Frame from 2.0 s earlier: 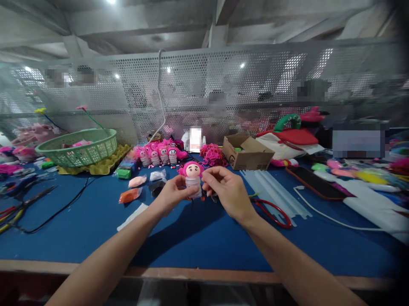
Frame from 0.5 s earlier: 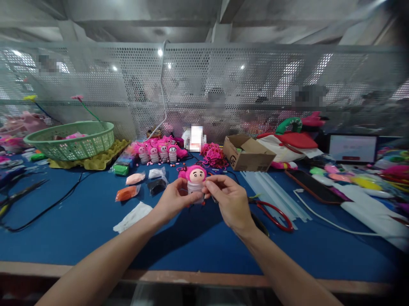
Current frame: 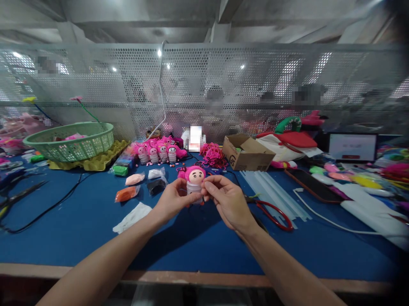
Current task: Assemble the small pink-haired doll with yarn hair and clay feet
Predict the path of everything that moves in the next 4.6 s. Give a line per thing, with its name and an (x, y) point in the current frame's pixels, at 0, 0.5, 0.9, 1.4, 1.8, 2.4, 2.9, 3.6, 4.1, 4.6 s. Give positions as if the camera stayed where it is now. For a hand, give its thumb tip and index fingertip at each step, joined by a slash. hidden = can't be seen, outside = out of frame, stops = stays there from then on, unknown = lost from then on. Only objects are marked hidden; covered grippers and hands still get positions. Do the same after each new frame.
right hand: (205, 184)/(205, 182) (204, 186)/(201, 183) (204, 187)/(201, 186) (204, 186)/(209, 184) (203, 186)/(209, 186) (203, 186)/(209, 186) (203, 185)/(208, 186) (204, 188)/(204, 186) (205, 187)/(206, 191) (206, 187)/(206, 190)

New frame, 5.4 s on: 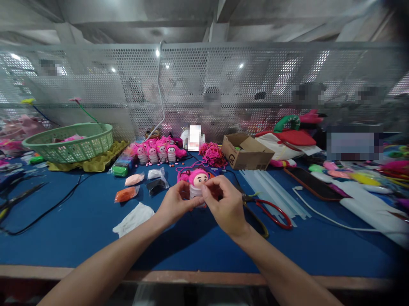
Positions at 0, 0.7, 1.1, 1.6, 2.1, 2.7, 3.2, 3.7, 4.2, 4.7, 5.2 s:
small pink-haired doll: (198, 185) (198, 185) (197, 185) (196, 184) (191, 181) (191, 182) (192, 176) (191, 179) stops
left hand: (205, 198)/(197, 191) (206, 199)/(196, 192) (205, 198)/(196, 191) (205, 197)/(195, 190) (199, 191)/(193, 186) (200, 192)/(193, 185) (200, 184)/(193, 181) (200, 188)/(194, 183) stops
right hand: (205, 187)/(206, 190) (207, 187)/(206, 190) (206, 187)/(206, 190) (207, 186)/(209, 189) (206, 181)/(203, 178) (204, 183)/(206, 181) (203, 174)/(202, 174) (202, 178)/(201, 182) (202, 181)/(201, 180) stops

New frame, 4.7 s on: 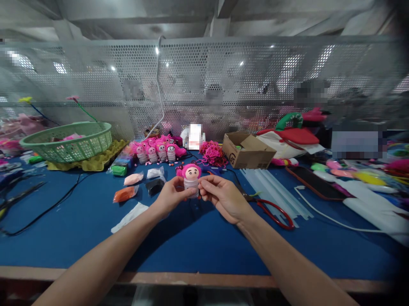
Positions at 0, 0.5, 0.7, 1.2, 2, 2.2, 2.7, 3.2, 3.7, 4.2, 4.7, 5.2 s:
left hand: (200, 190)/(193, 184) (200, 190)/(194, 184) (201, 191)/(194, 185) (205, 196)/(199, 190) (205, 196)/(199, 190) (205, 196)/(199, 190) (205, 196)/(200, 188) (205, 197)/(199, 188) (205, 197)/(199, 188) (205, 197)/(198, 188) (205, 197)/(198, 188) (202, 194)/(197, 187)
right hand: (201, 182)/(201, 182) (201, 182)/(201, 181) (202, 180)/(201, 181) (204, 183)/(199, 183) (204, 183)/(201, 183) (204, 184)/(203, 182) (203, 182)/(208, 171) stops

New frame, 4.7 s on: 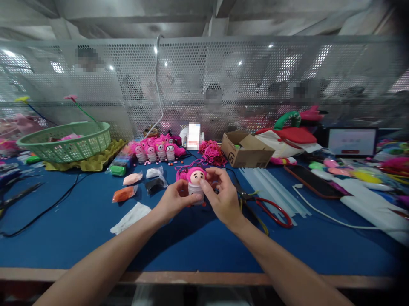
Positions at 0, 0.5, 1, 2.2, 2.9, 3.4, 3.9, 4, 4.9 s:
left hand: (204, 197)/(197, 187) (201, 193)/(196, 187) (193, 187)/(184, 183) (190, 183)/(182, 183) (189, 183)/(178, 179) stops
right hand: (203, 181)/(206, 173) (203, 178)/(205, 173) (195, 184)/(192, 180) (192, 191)/(190, 186) stops

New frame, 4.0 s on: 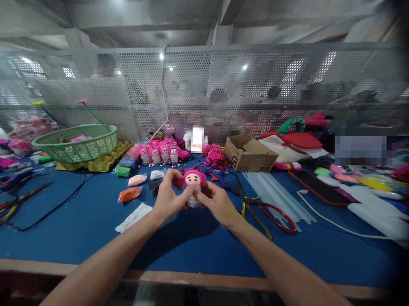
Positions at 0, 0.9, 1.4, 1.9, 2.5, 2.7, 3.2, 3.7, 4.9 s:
small pink-haired doll: (193, 186) (193, 187) (201, 184) (194, 188) stops
left hand: (191, 185)/(182, 181) (193, 185)/(182, 181) (171, 201)/(173, 201) (170, 209)/(172, 211) (177, 208)/(178, 209) (179, 209)/(180, 210) (190, 205)/(188, 204) (195, 204)/(194, 200) (194, 202)/(196, 202)
right hand: (194, 193)/(192, 186) (193, 194)/(191, 187) (201, 187)/(200, 182) (194, 194)/(195, 188) (193, 194)/(193, 186) (194, 194)/(193, 187) (199, 196)/(199, 197) (196, 202)/(198, 207) (196, 198)/(198, 204)

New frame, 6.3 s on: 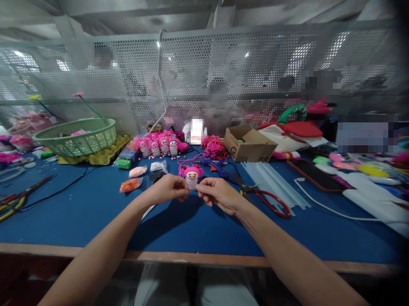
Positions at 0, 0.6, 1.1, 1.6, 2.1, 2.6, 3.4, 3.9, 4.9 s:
left hand: (191, 195)/(189, 196) (191, 192)/(189, 194) (194, 193)/(192, 195) (195, 193)/(190, 197) (191, 192)/(188, 193) (191, 186)/(186, 191) (191, 190)/(187, 192) stops

